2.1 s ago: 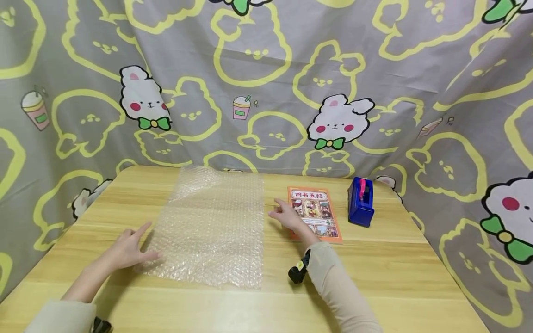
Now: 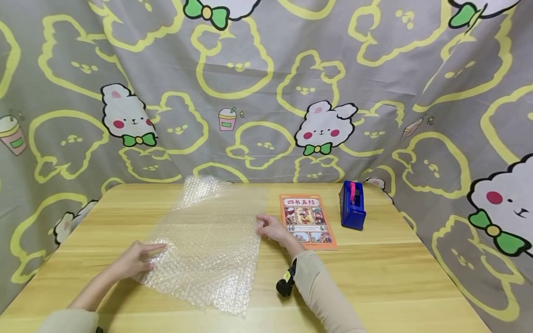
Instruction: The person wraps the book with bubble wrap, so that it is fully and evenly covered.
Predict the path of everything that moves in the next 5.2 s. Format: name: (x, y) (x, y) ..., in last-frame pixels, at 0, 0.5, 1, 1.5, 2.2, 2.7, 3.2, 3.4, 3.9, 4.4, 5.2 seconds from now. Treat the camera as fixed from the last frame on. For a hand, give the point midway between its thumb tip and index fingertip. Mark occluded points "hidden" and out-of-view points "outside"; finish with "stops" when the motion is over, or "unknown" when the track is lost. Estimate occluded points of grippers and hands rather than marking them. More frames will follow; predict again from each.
left hand: (158, 258) (160, 257) (161, 252) (161, 249) (159, 243) (157, 243) (158, 244) (158, 243) (197, 230) (251, 223) (284, 227)
right hand: (257, 226) (258, 228) (257, 229) (257, 229) (256, 231) (256, 231) (258, 231) (257, 231) (266, 226) (290, 222) (320, 228)

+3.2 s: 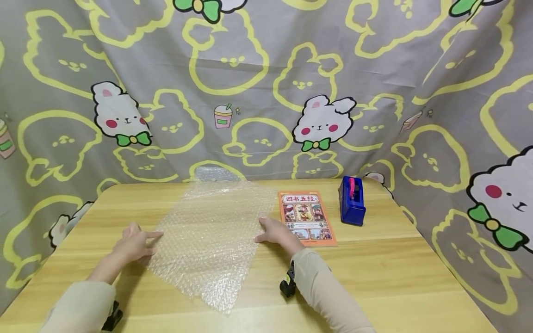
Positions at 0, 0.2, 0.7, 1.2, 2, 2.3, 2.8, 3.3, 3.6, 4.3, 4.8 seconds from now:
left hand: (156, 246) (155, 245) (195, 230) (250, 222) (283, 225) (287, 226) (298, 234) (298, 228) (295, 225) (298, 212) (287, 211)
right hand: (256, 230) (256, 230) (265, 224) (289, 220) (319, 225) (322, 226) (323, 229) (325, 230) (327, 231) (329, 225) (328, 217)

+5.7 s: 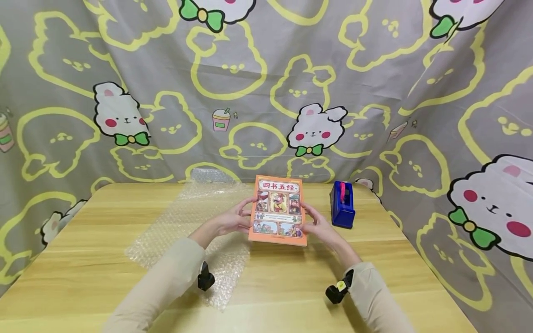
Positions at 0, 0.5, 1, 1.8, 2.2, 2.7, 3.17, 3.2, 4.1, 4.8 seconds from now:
orange illustrated book: (278, 209) (260, 210) (239, 213) (219, 215) (213, 216) (209, 219) stops
left hand: (255, 212) (237, 215) (215, 220) (195, 223) (190, 225) stops
right hand: (301, 215) (284, 215) (262, 217) (240, 217) (235, 218) (230, 221) stops

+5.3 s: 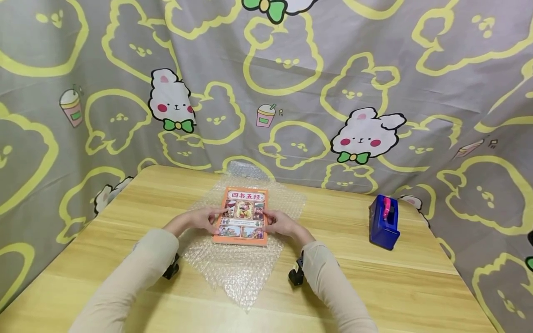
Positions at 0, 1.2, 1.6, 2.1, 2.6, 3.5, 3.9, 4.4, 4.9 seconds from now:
clear bubble wrap sheet: (237, 229) (237, 229) (237, 229) (237, 229) (237, 229) (240, 221) (240, 218) stops
right hand: (261, 220) (261, 222) (264, 227) (268, 247) (269, 259) (268, 241) (269, 239) (263, 233) (261, 236)

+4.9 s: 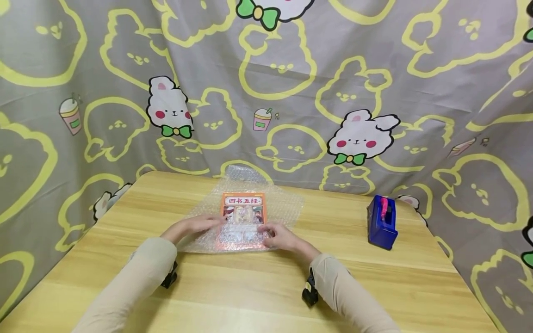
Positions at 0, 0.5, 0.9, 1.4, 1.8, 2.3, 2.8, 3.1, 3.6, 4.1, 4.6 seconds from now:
left hand: (223, 221) (224, 225) (226, 230) stops
right hand: (259, 238) (256, 234) (258, 233) (257, 223) (265, 200) (271, 185) (269, 184) (266, 185) (265, 183) (258, 186) (242, 187)

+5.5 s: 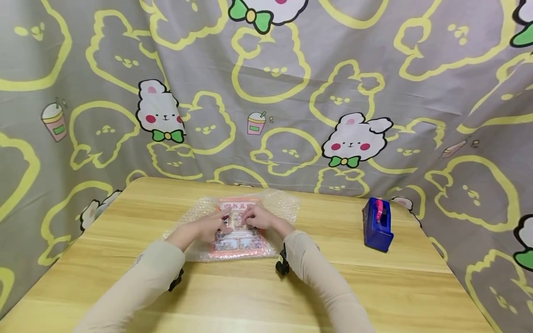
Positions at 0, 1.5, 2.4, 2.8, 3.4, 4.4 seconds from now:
right hand: (243, 223) (266, 197) (283, 212) (298, 207) (282, 206) (257, 202)

